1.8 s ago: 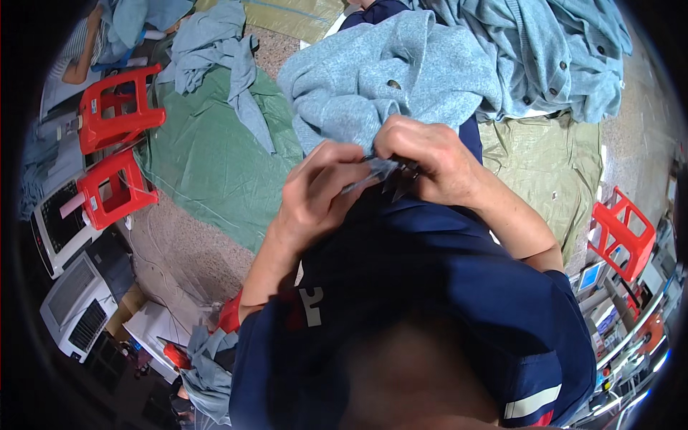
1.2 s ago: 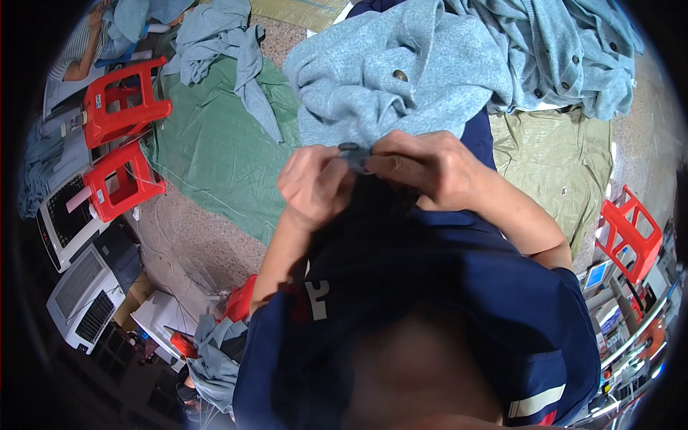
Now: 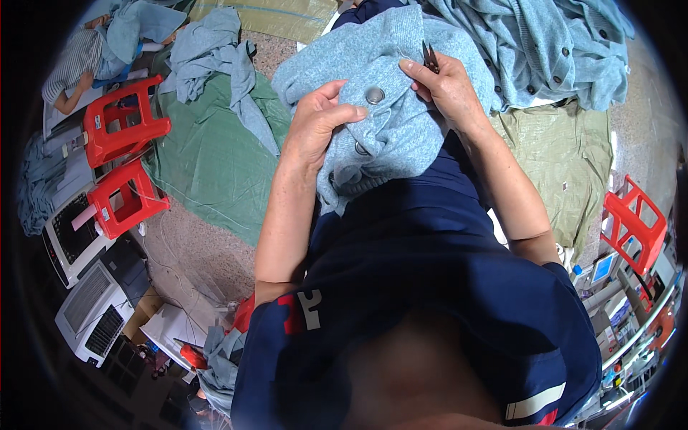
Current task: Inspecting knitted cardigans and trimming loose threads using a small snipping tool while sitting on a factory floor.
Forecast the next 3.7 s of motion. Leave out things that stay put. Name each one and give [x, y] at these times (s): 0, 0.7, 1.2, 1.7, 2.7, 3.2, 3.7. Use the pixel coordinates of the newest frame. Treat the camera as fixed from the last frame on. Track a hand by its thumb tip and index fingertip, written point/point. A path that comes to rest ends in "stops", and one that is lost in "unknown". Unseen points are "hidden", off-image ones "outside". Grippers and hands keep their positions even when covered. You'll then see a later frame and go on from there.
light blue knitted cardigan: [215, 61] [215, 61] [215, 61] [215, 61] [167, 43] [256, 77] [377, 81]
small black thread snips: [430, 58] [396, 132] hidden hidden hidden hidden hidden
left hand: [362, 109]/[360, 84] [304, 122]/[313, 117] [293, 102]/[297, 102] [306, 89]/[297, 85] [371, 80]/[363, 81] [311, 84]/[291, 69] [234, 174]/[239, 155]
right hand: [401, 63]/[407, 78] [398, 131]/[384, 112] unknown

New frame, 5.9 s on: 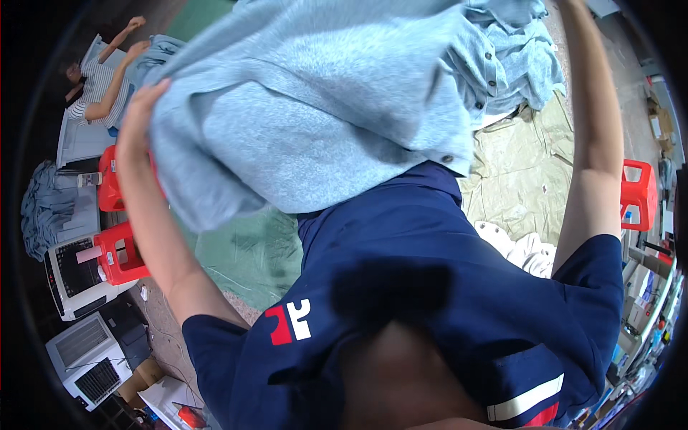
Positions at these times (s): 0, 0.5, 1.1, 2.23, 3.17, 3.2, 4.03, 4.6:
light blue knitted cardigan: [317, 107] [348, 122] [352, 117] [346, 97] stops
small black thread snips: hidden hidden [452, 142] [379, 108] stops
left hand: [162, 84]/[169, 84] [349, 140]/[354, 139] [359, 110]/[359, 111] [363, 107]/[351, 111] [363, 111]/[352, 114] stops

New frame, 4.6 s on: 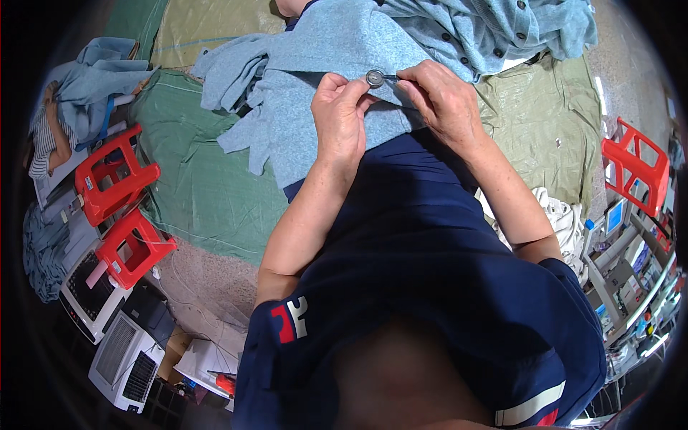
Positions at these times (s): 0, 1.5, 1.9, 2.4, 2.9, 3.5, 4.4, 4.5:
light blue knitted cardigan: [335, 62] [351, 65] [341, 61] [343, 70] [342, 72] [321, 84] [363, 120] [361, 121]
small black thread snips: [390, 77] [457, 92] [455, 94] [452, 97] [449, 95] [526, 92] [607, 103] [607, 99]
left hand: [365, 78]/[348, 82] [361, 82]/[369, 82] [338, 84]/[353, 83] [407, 100]/[402, 98] [402, 106]/[402, 114] [299, 152]/[277, 125] [292, 128]/[277, 118] [286, 132]/[270, 124]
right hand: [404, 84]/[405, 76] [449, 101]/[444, 89] [433, 96]/[435, 90] [418, 105]/[439, 119] [430, 107]/[447, 115] [380, 82]/[366, 69] [590, 92]/[593, 83] [588, 88]/[591, 78]

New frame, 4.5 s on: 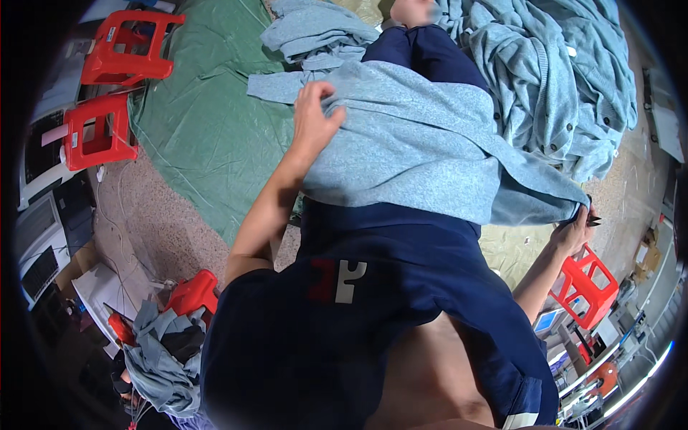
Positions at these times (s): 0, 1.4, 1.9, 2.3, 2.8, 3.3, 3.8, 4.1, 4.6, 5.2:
light blue knitted cardigan: [409, 140] [377, 139] [381, 137] [405, 109] [400, 108] [399, 126] [400, 127] [402, 125] [421, 113] [410, 110]
small black thread snips: [592, 220] [458, 92] [433, 166] [428, 162] [426, 125] [447, 131] [467, 146] [463, 145] [444, 196] [441, 144]
left hand: [339, 107]/[332, 91] [279, 131]/[280, 126] [384, 107]/[388, 104] [399, 123]/[396, 114] [389, 136]/[384, 125] [342, 140]/[335, 129] [315, 153]/[302, 144] [310, 149]/[298, 144] [406, 138]/[411, 130] [396, 149]/[395, 135]
right hand: [582, 207]/[588, 201] [438, 112]/[430, 103] [415, 132]/[408, 118] [415, 140]/[410, 129] [403, 128]/[410, 118] [450, 140]/[449, 127] [468, 156]/[468, 141] [463, 151]/[460, 136] [428, 164]/[429, 150] [411, 144]/[416, 130]

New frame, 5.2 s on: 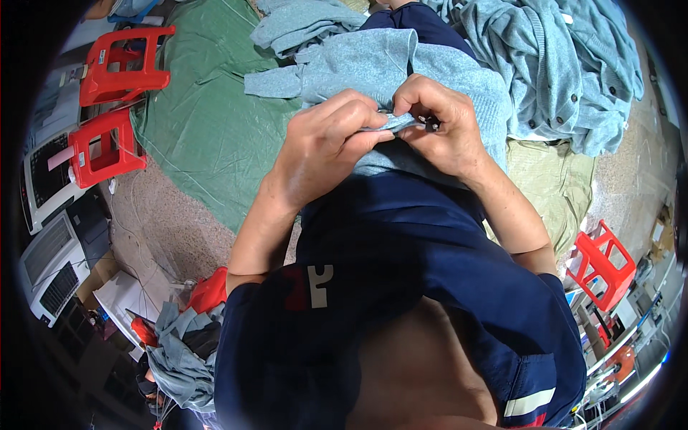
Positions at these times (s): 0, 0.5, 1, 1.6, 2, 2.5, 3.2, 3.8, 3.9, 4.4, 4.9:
light blue knitted cardigan: [392, 91] [392, 91] [391, 114] [394, 93] [398, 93] [396, 89] [393, 108] [394, 108] [394, 107] [403, 98] [399, 90]
small black thread snips: [429, 123] [423, 126] [435, 131] [421, 183] [408, 179] [416, 139] [430, 147] [421, 142] [422, 149] [424, 210] [414, 158]
left hand: [381, 132]/[377, 119] [375, 118]/[375, 116] [301, 162]/[294, 153] [379, 119]/[382, 108] [378, 141]/[373, 115] [376, 150]/[378, 136] [305, 182]/[299, 171] [285, 192]/[268, 183] [281, 190]/[266, 182] [347, 142]/[350, 128] [381, 161]/[380, 132]
right hand: [399, 126]/[401, 111] [394, 124]/[400, 113] [439, 141]/[437, 127] [408, 137]/[406, 130] [399, 147]/[396, 136] [393, 140]/[399, 125] [428, 155]/[427, 142] [416, 155]/[412, 138] [422, 148]/[422, 135] [405, 165]/[409, 156] [389, 150]/[393, 140]

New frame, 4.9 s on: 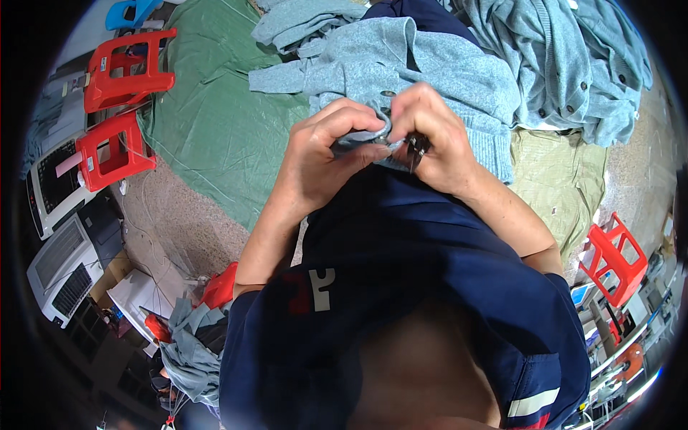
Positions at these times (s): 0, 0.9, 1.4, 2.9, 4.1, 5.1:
light blue knitted cardigan: [398, 81] [407, 93] [413, 92] [407, 86] stops
small black thread snips: [416, 150] [396, 192] hidden [401, 91] hidden [398, 93]
left hand: [382, 154]/[379, 125] [353, 121]/[347, 117] [373, 83]/[368, 74] [381, 88]/[380, 86] [377, 89]/[378, 81] unknown
right hand: [391, 143]/[393, 133] [389, 167]/[393, 164] [411, 178]/[391, 157] [407, 102]/[411, 94] unknown

